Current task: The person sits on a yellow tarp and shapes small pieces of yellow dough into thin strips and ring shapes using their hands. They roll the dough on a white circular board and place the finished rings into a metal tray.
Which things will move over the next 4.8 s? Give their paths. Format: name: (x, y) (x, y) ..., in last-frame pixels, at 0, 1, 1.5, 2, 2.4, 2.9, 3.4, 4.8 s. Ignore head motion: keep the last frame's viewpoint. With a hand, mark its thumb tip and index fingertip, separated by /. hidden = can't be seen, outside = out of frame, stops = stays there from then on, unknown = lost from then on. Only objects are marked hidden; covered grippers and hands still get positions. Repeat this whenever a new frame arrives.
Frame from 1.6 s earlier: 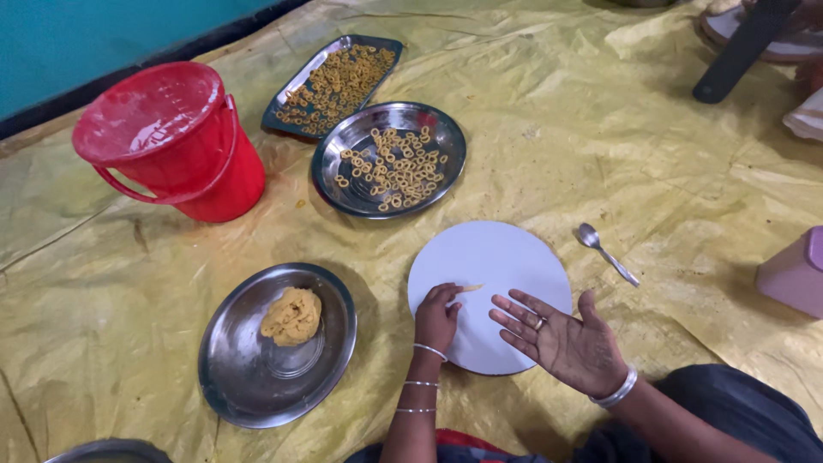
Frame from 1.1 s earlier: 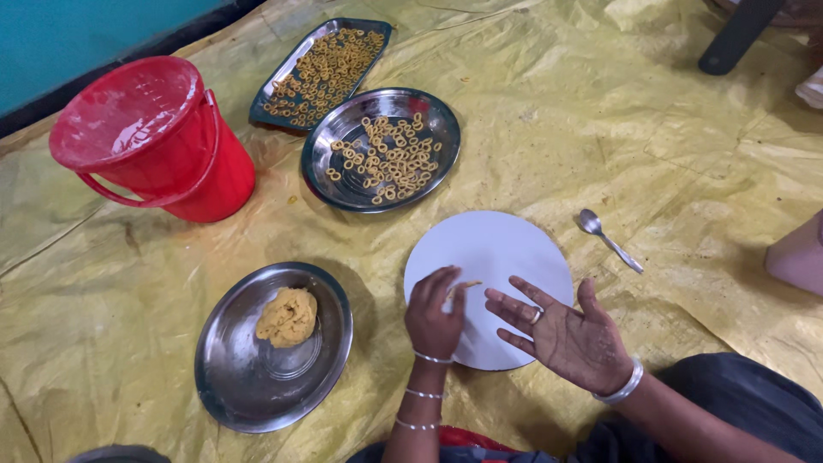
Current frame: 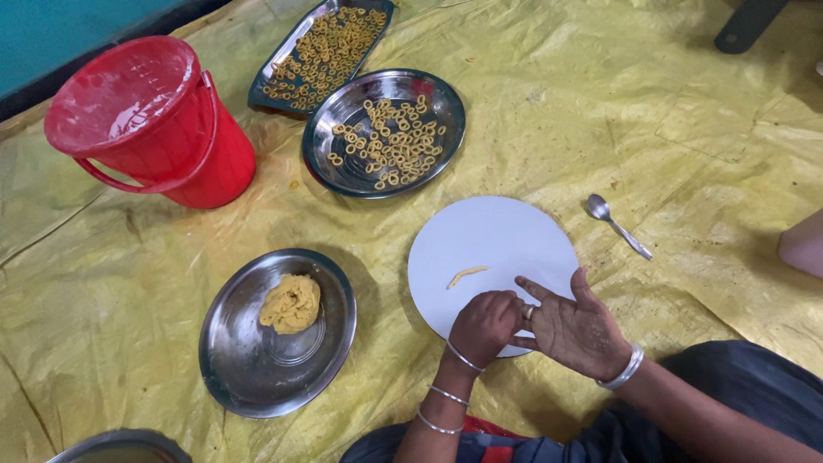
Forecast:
left hand: (518, 317)/(517, 302) (531, 321)/(531, 311) (535, 335)/(533, 321) (534, 327)/(530, 322) (530, 340)/(525, 336) (446, 321)/(442, 319) (419, 311)/(424, 302) (578, 244)/(581, 246)
right hand: (582, 264)/(508, 281) (583, 263)/(510, 290) (580, 271)/(503, 297) (585, 269)/(503, 296) (573, 278)/(501, 299) (570, 288)/(513, 292) (625, 249)/(631, 252) (603, 297)/(585, 267)

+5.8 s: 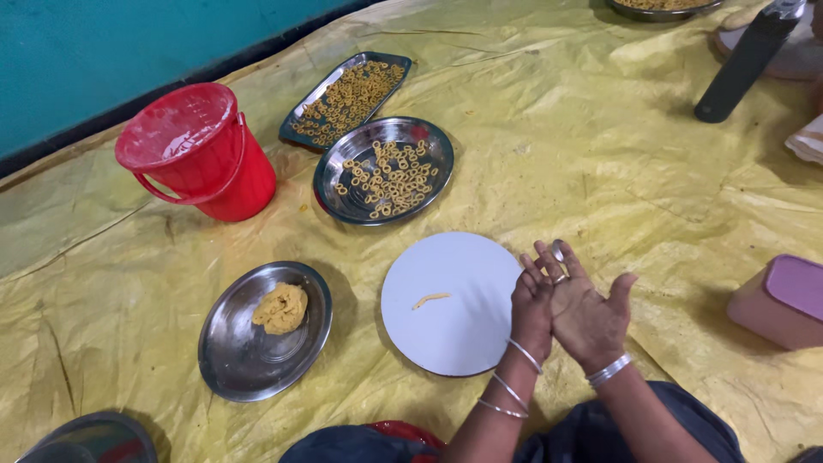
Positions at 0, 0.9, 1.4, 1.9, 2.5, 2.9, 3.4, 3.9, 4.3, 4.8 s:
left hand: (547, 272)/(547, 259) (550, 284)/(548, 271) (548, 254)/(547, 240) (555, 238)/(555, 262) (604, 307)/(576, 271) (595, 278)/(571, 245) (555, 282)/(576, 276) (559, 279)/(575, 273) (538, 278)/(559, 285) (553, 304)/(554, 297)
right hand: (638, 277)/(556, 243) (647, 268)/(559, 239) (633, 270)/(558, 242) (625, 273)/(556, 243) (656, 268)/(585, 242) (664, 273)/(578, 247) (669, 272)/(589, 238) (668, 270)/(591, 236) (656, 275)/(575, 241) (610, 279)/(602, 229)

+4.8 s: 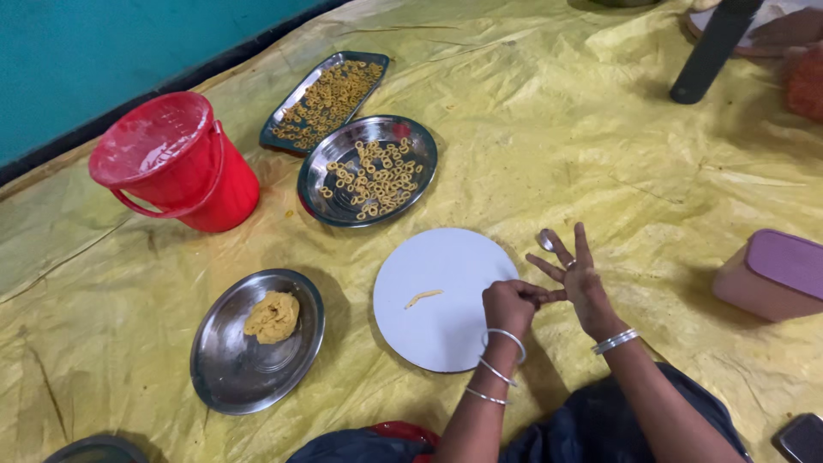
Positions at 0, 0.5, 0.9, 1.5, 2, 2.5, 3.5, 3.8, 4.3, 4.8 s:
small yellow dough strip: (423, 296) (423, 296) (423, 296) (423, 296) (423, 296) (408, 295) (406, 297) (406, 297) (379, 287) (354, 278)
left hand: (540, 297)/(541, 291) (538, 287)/(528, 282) (575, 307)/(566, 289) (548, 303)/(535, 321) (376, 315)/(363, 295) (393, 300)/(382, 278) (398, 305)/(367, 283) (395, 306)/(369, 281) (389, 296)/(396, 288) (351, 278)/(350, 272)
right hand: (592, 269)/(582, 221) (617, 263)/(582, 224) (643, 251)/(576, 229) (568, 258)/(583, 225) (444, 328)/(446, 289) (416, 297)/(409, 295) (414, 285)/(425, 248) (410, 352)/(398, 314) (476, 254)/(498, 218) (419, 252)/(417, 224)

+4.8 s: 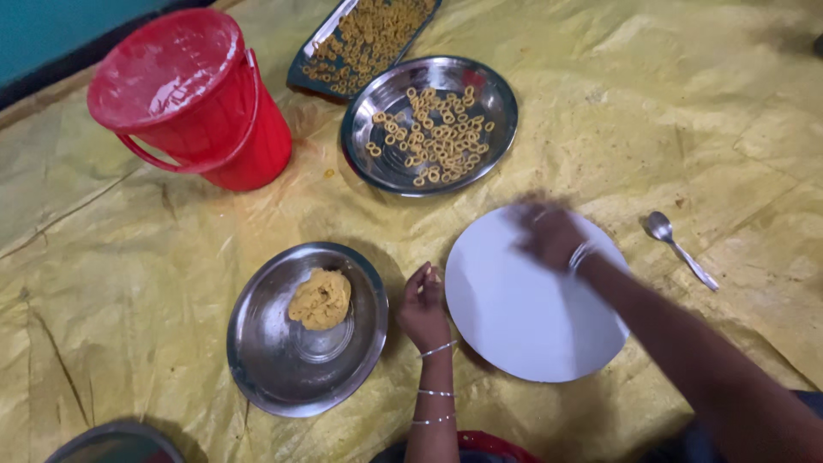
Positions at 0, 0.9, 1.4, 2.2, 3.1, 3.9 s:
small yellow dough strip: (431, 274) (486, 290) (510, 312) hidden hidden hidden
left hand: (433, 278)/(430, 268) (486, 288)/(487, 279) (511, 315)/(494, 278) (522, 338)/(488, 281) (488, 321)/(473, 269) (481, 321)/(471, 271)
right hand: (511, 248)/(506, 212) (574, 292)/(611, 247) (530, 327)/(512, 313) (543, 318)/(535, 291) (492, 275)/(513, 222) (492, 311)/(511, 258)

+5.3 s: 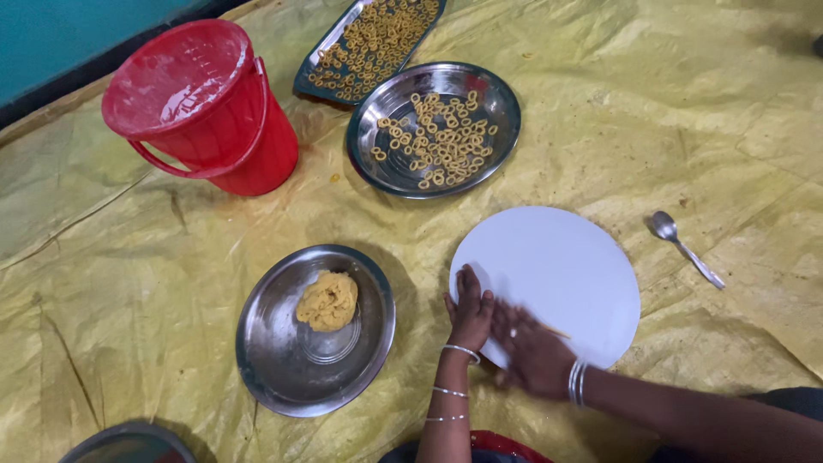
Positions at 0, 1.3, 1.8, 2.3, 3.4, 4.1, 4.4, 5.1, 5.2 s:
small yellow dough strip: (553, 331) hidden hidden (547, 346) (542, 306) stops
right hand: (498, 374)/(491, 312) (505, 319)/(505, 265) (498, 368)/(491, 303) (488, 390)/(484, 321) (564, 241)/(559, 228) (518, 286)/(519, 243) (512, 281)/(532, 226) (522, 276)/(544, 227) (502, 303)/(515, 253)

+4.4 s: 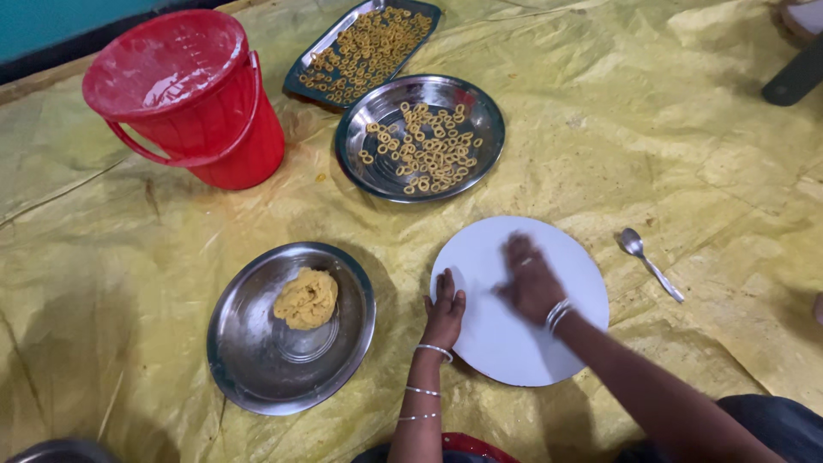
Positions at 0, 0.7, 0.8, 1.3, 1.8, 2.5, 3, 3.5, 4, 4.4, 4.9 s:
small yellow dough strip: (522, 310) (522, 310) (522, 310) (522, 310) (522, 310) (522, 310) (522, 310) (488, 304) (548, 339) (599, 346) (642, 360)
left hand: (463, 292)/(447, 270) (467, 295)/(448, 272) (467, 296)/(449, 272) (467, 296)/(448, 272) (469, 297)/(449, 273) (482, 328)/(455, 298) (479, 334)/(456, 308) (491, 364)/(491, 343) (513, 322)/(521, 321) (544, 314)/(544, 310) (568, 322)/(556, 312)
right hand: (492, 290)/(512, 238) (501, 286)/(523, 240) (482, 312)/(495, 264) (477, 304)/(497, 255) (497, 283)/(521, 237) (482, 328)/(480, 283) (568, 334)/(566, 323) (474, 302)/(474, 292) (552, 324)/(549, 308) (580, 338)/(576, 324) (593, 343)/(593, 334)

